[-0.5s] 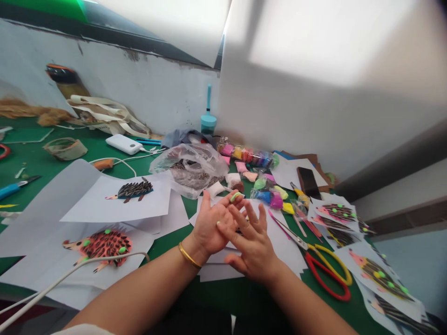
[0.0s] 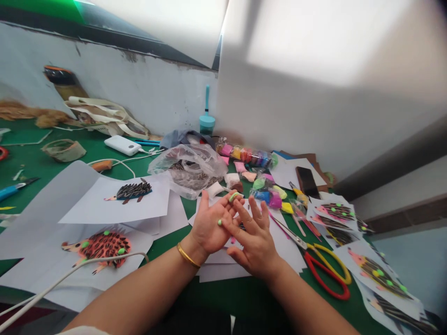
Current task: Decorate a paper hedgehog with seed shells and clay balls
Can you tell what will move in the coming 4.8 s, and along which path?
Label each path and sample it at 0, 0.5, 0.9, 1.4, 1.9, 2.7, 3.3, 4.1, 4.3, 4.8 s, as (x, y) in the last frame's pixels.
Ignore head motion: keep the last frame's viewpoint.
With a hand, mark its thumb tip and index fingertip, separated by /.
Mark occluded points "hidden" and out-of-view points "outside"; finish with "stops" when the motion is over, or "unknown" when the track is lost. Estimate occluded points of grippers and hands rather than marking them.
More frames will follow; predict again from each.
light green clay lump: (233, 196) (238, 196) (234, 196) (231, 196) (239, 206) (223, 192) stops
small green clay ball: (220, 222) (220, 222) (215, 228) (216, 227) (222, 236) (260, 229) (255, 232) stops
left hand: (207, 190)/(237, 191) (208, 191)/(238, 191) (208, 191)/(236, 191) (205, 189)/(234, 189) (217, 195)/(243, 198) (200, 186)/(224, 186) (201, 185)/(224, 186) (202, 186)/(225, 186) stops
right hand: (221, 254)/(220, 221) (220, 254)/(219, 221) (221, 256)/(217, 224) (222, 255)/(218, 224) (227, 238)/(220, 232) (261, 231)/(259, 229) (258, 234)/(256, 232) stops

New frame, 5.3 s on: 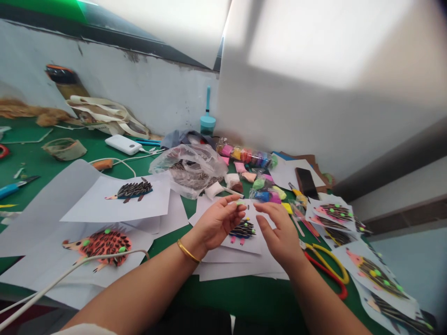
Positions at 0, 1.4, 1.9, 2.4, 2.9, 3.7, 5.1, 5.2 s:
light green clay lump: (240, 203) (245, 212) (238, 209) (230, 204) (222, 196) hidden (227, 200) (228, 201)
small green clay ball: hidden hidden (256, 211) (223, 224) (220, 222) hidden (222, 224) (222, 224)
left hand: (238, 204)/(239, 198) (245, 209)/(242, 207) (243, 206)/(238, 215) (212, 191)/(235, 194) (199, 188)/(228, 188) (205, 188)/(235, 191) stops
right hand: (260, 217)/(254, 207) (248, 215)/(245, 213) (256, 213)/(255, 214) (228, 230)/(221, 220) (221, 259)/(217, 221) (220, 250)/(219, 217) (225, 245)/(221, 221) (223, 247)/(219, 223)

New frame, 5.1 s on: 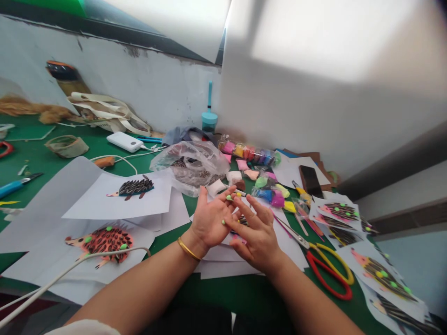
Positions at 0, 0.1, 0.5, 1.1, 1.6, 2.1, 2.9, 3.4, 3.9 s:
light green clay lump: (229, 197) (230, 198) (231, 199) (233, 201) (222, 194) stops
small green clay ball: (223, 221) (224, 222) (224, 225) (224, 230) (269, 214) (249, 232) (253, 227) (250, 228) (239, 233)
left hand: (205, 186)/(236, 187) (206, 186)/(237, 187) (206, 186)/(236, 187) (210, 187)/(241, 190) (201, 183)/(226, 182) stops
right hand: (227, 244)/(222, 219) (225, 245)/(220, 221) (224, 245)/(220, 220) (229, 232)/(225, 229) (270, 216)/(271, 213) (252, 233)/(251, 233) (256, 228)/(254, 227) (253, 229)/(252, 229) (243, 234)/(242, 235)

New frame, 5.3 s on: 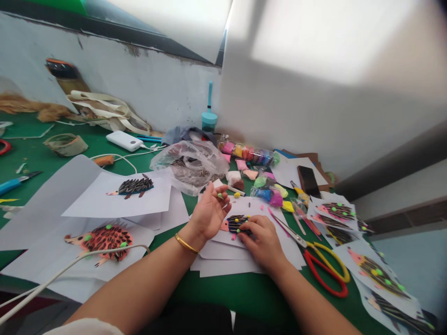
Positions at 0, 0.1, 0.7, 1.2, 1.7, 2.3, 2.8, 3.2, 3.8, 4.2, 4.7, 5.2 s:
left hand: (215, 184)/(226, 189) (232, 196)/(230, 200) (233, 233)/(224, 223) (231, 229)/(225, 222) (231, 230)/(225, 222) (231, 230)/(224, 222) (231, 229)/(224, 223) (233, 215)/(232, 209) (241, 209)/(241, 209) (247, 215)/(245, 219) (246, 217)/(240, 224) (236, 205)/(238, 201)
right hand: (241, 232)/(240, 229) (241, 232)/(240, 229) (243, 232)/(243, 229) (242, 232)/(241, 229) (242, 231)/(240, 230) (242, 231)/(240, 230) (241, 230)/(239, 230) (256, 222)/(251, 219) (238, 218)/(239, 206) (244, 218)/(241, 216) (247, 219)/(243, 219) (241, 224)/(233, 218)

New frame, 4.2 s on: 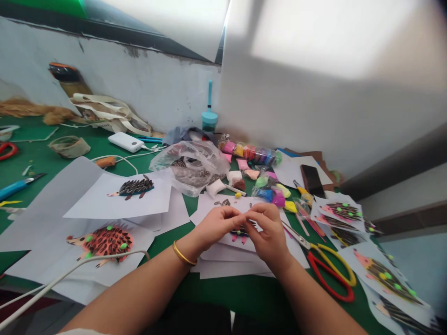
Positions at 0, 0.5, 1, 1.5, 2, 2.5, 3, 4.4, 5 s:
light green clay lump: hidden hidden hidden (230, 202) (224, 197) (224, 198) (228, 200) (217, 194) (216, 194)
small green clay ball: hidden hidden (235, 222) (228, 223) (221, 225) (215, 226) hidden (236, 215) (235, 215)
left hand: (247, 216)/(245, 220) (246, 218)/(241, 225) (236, 205)/(239, 202) (204, 188)/(234, 195) (201, 188)/(229, 191) (200, 189)/(229, 189) (201, 189)/(231, 191) (197, 186)/(220, 185) (197, 186)/(219, 185)
right hand: (245, 219)/(241, 217) (247, 220)/(244, 220) (241, 225)/(233, 219) (214, 255)/(217, 215) (213, 266)/(212, 227) (215, 258)/(214, 224) (213, 255)/(214, 220) (238, 214)/(235, 216) (237, 214)/(234, 215)

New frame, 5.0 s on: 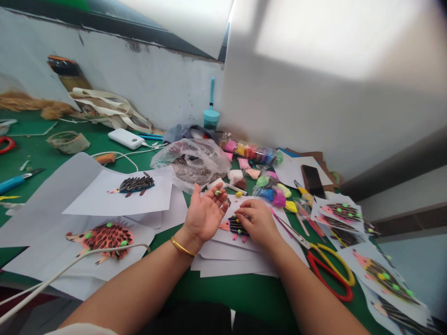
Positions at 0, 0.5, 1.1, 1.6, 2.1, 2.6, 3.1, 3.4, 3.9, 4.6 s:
left hand: (198, 184)/(221, 183) (232, 206)/(230, 204) (230, 216)/(232, 218) (229, 217)/(231, 218) (227, 216)/(232, 213) (228, 195)/(227, 200) (229, 195)/(223, 199) (230, 196)/(228, 191) (234, 200)/(233, 198) (235, 200)/(233, 199)
right hand: (238, 213)/(234, 214) (242, 215)/(234, 215) (243, 218)/(235, 215) (241, 221)/(234, 217) (263, 208)/(253, 204) (270, 202)/(263, 199) (266, 202)/(259, 199) (264, 203)/(258, 199) (263, 205)/(256, 198) (267, 185)/(270, 180)

